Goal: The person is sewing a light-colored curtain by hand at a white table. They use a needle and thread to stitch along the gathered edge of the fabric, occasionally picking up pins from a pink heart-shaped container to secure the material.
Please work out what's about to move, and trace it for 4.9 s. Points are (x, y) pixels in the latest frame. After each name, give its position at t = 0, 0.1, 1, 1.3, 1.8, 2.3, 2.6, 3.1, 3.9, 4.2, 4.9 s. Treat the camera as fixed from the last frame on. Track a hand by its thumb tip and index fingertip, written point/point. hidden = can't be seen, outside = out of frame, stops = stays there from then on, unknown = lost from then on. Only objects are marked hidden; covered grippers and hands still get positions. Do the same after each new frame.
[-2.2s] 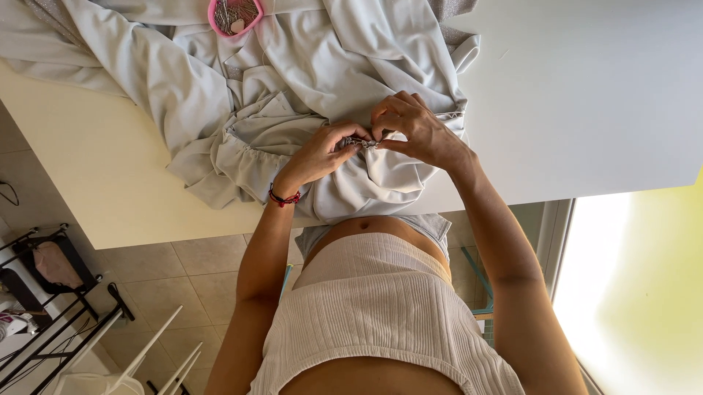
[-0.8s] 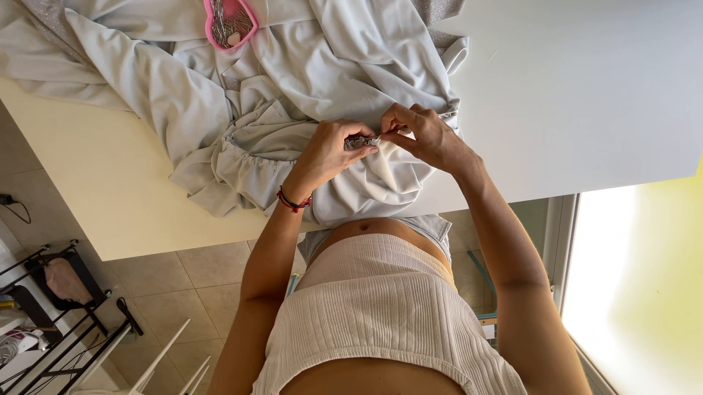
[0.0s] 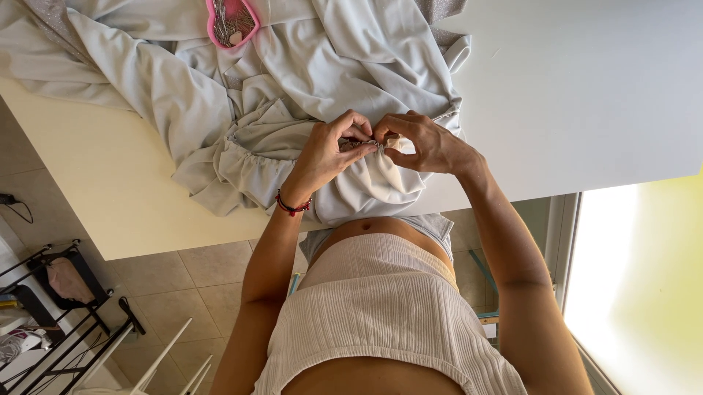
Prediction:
left hand: (377, 147)/(372, 133) (376, 146)/(367, 135) (370, 147)/(362, 140) (367, 146)/(359, 140) (362, 146)/(355, 138) (387, 147)/(387, 144) (384, 145)/(385, 144) (371, 140)/(369, 141) (377, 139)/(378, 138) (381, 143)/(385, 143) (380, 140)/(380, 133)
right hand: (381, 153)/(377, 144) (381, 153)/(378, 146) (376, 150)/(375, 144) (379, 150)/(378, 146) (388, 148)/(382, 136) (388, 147)/(389, 124) (401, 176)/(401, 159) (508, 367)/(497, 381) (378, 156)/(380, 154) (374, 152)/(377, 152) (379, 150)/(377, 148)

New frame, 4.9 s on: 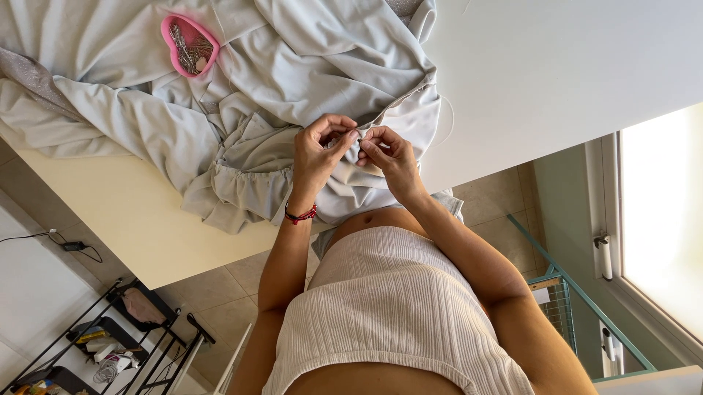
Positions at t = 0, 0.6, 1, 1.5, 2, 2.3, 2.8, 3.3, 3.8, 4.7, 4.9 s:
light grey curtain fabric: (282, 116) (282, 116) (285, 112) (288, 105) (239, 133) (207, 152) (181, 260) (250, 150) (241, 142) (211, 155) (213, 152)
pink heart-shaped pin container: (191, 46) (191, 46) (191, 46) (191, 46) (191, 46) (191, 46) (191, 46) hidden hidden (202, 69) (207, 89)
left hand: (358, 134)/(357, 126) (358, 137)/(347, 127) (350, 136)/(343, 125) (316, 152)/(309, 139) (187, 232)/(159, 229) (158, 251)/(137, 249) (118, 375)/(103, 391) (270, 204)/(274, 191) (269, 194)/(275, 185) (263, 195)/(271, 191) (262, 190)/(267, 184)
right hand: (364, 142)/(362, 141) (367, 141)/(377, 140) (385, 121)/(388, 113) (399, 108)/(395, 97) (345, 95)/(327, 75) (324, 75)/(310, 74) (408, 309)/(409, 294) (383, 96)/(378, 93) (272, 84)/(268, 83) (211, 91)/(211, 89) (220, 109)/(223, 108)

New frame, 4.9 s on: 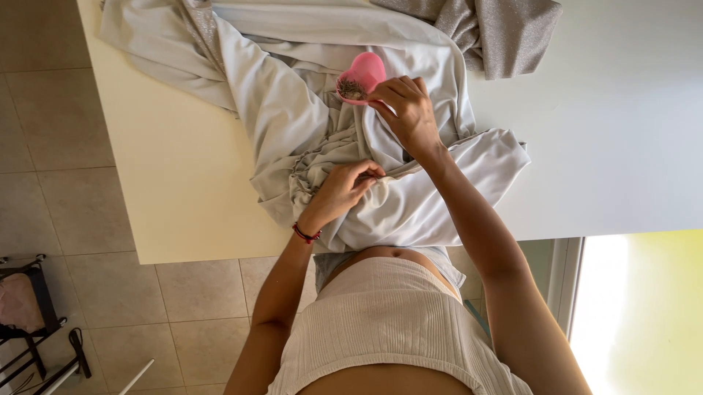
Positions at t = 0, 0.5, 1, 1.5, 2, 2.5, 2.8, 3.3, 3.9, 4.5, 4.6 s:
light grey curtain fabric: (346, 132) (375, 139) (376, 143) (382, 140) (377, 138) (371, 143) stops
pink heart-shaped pin container: (360, 79) (563, 104) (586, 114) stops
left hand: (375, 180)/(383, 176) (375, 169)/(381, 167) (392, 176)/(387, 177) (399, 182)/(395, 176) (396, 180)/(391, 178) (388, 185)/(380, 177) (383, 188)/(373, 182) (379, 188)/(372, 186) (387, 183)/(384, 184) (383, 169)/(381, 170) (384, 169)/(381, 171)
right hand: (369, 99)/(373, 99) (552, 120)/(554, 121) (523, 150)/(533, 120) (396, 176)/(390, 185) (400, 177)/(396, 187) (415, 219)/(431, 224) (417, 266)/(427, 263) (409, 211)/(409, 197) (390, 186)/(401, 181) (482, 286)/(500, 304) (541, 315)/(544, 345)

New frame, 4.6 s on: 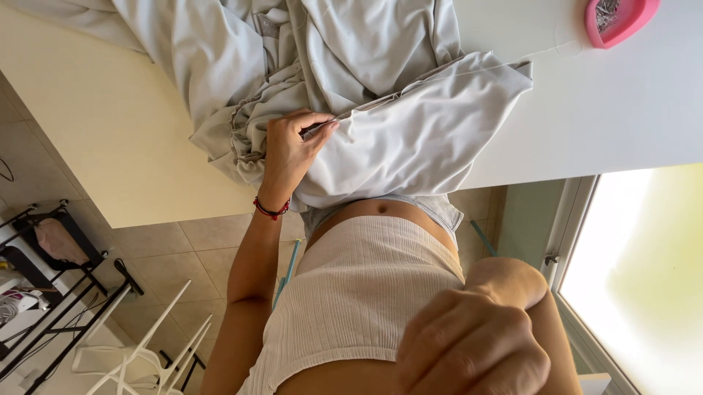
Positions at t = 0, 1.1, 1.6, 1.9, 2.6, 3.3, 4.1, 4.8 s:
light grey curtain fabric: (316, 93) (336, 86) (340, 86) (340, 82) (341, 83) (347, 72) (342, 71) (335, 77)
left hand: (338, 122)/(336, 123) (341, 117)/(341, 114) (346, 119)/(347, 119) (350, 121)/(350, 121) (340, 121)/(326, 117) (372, 117)/(370, 117) (367, 114)/(363, 117) (369, 119)/(367, 122)
right hand: (442, 391)/outside (343, 137)/(344, 133) (341, 135)/(344, 131) (340, 129)/(342, 127) (350, 130)/(362, 128) (367, 113)/(357, 123) (386, 89)/(385, 87) (381, 115)/(392, 118)

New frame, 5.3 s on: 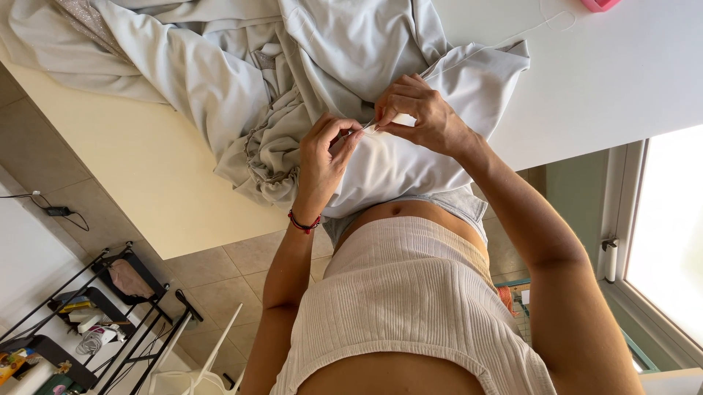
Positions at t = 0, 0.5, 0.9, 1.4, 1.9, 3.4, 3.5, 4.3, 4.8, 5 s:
light grey curtain fabric: (324, 97) (324, 100) (323, 99) (324, 97) (326, 96) (332, 91) (330, 91) (336, 86) (332, 89) (331, 90)
left hand: (360, 130)/(360, 132) (364, 140)/(360, 129) (363, 135)/(363, 132) (360, 129)/(360, 128) (364, 130)/(365, 127) (361, 126)/(358, 113) (384, 131)/(368, 109) (390, 133)/(386, 128) (394, 136)/(385, 123) (385, 134)/(380, 127)
right hand: (372, 127)/(381, 126) (375, 129)/(385, 128) (373, 125)/(381, 128) (365, 141)/(370, 142) (362, 148)/(366, 156) (384, 117)/(388, 115) (386, 114)/(388, 115) (388, 114)/(386, 119) (411, 113)/(408, 109) (409, 109)/(408, 108)

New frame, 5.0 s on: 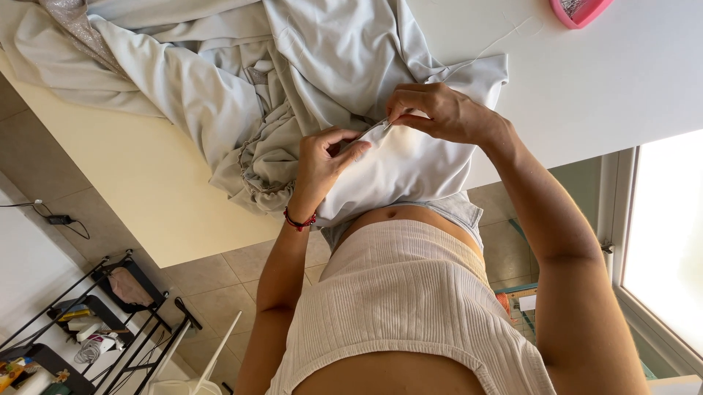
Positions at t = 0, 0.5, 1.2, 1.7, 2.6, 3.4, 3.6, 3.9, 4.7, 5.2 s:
light grey curtain fabric: (319, 105) (319, 108) (323, 110) (322, 108) (334, 103) (338, 104) (331, 99) (318, 101) (323, 113) (322, 109)
left hand: (371, 146)/(367, 140) (366, 139)/(368, 137) (368, 142)/(369, 137) (366, 146)/(364, 138) (371, 145)/(368, 142) (396, 123)/(404, 119) (399, 127)/(406, 124) (396, 129)/(400, 128) (376, 129)/(369, 117) (377, 129)/(373, 118)
right hand: (394, 123)/(393, 122) (381, 119)/(383, 115) (373, 152)/(375, 162) (371, 153)/(370, 157) (418, 103)/(419, 101) (420, 100)/(409, 102) (407, 126)/(400, 131) (401, 125)/(398, 123) (541, 347)/(530, 362) (385, 117)/(386, 107)

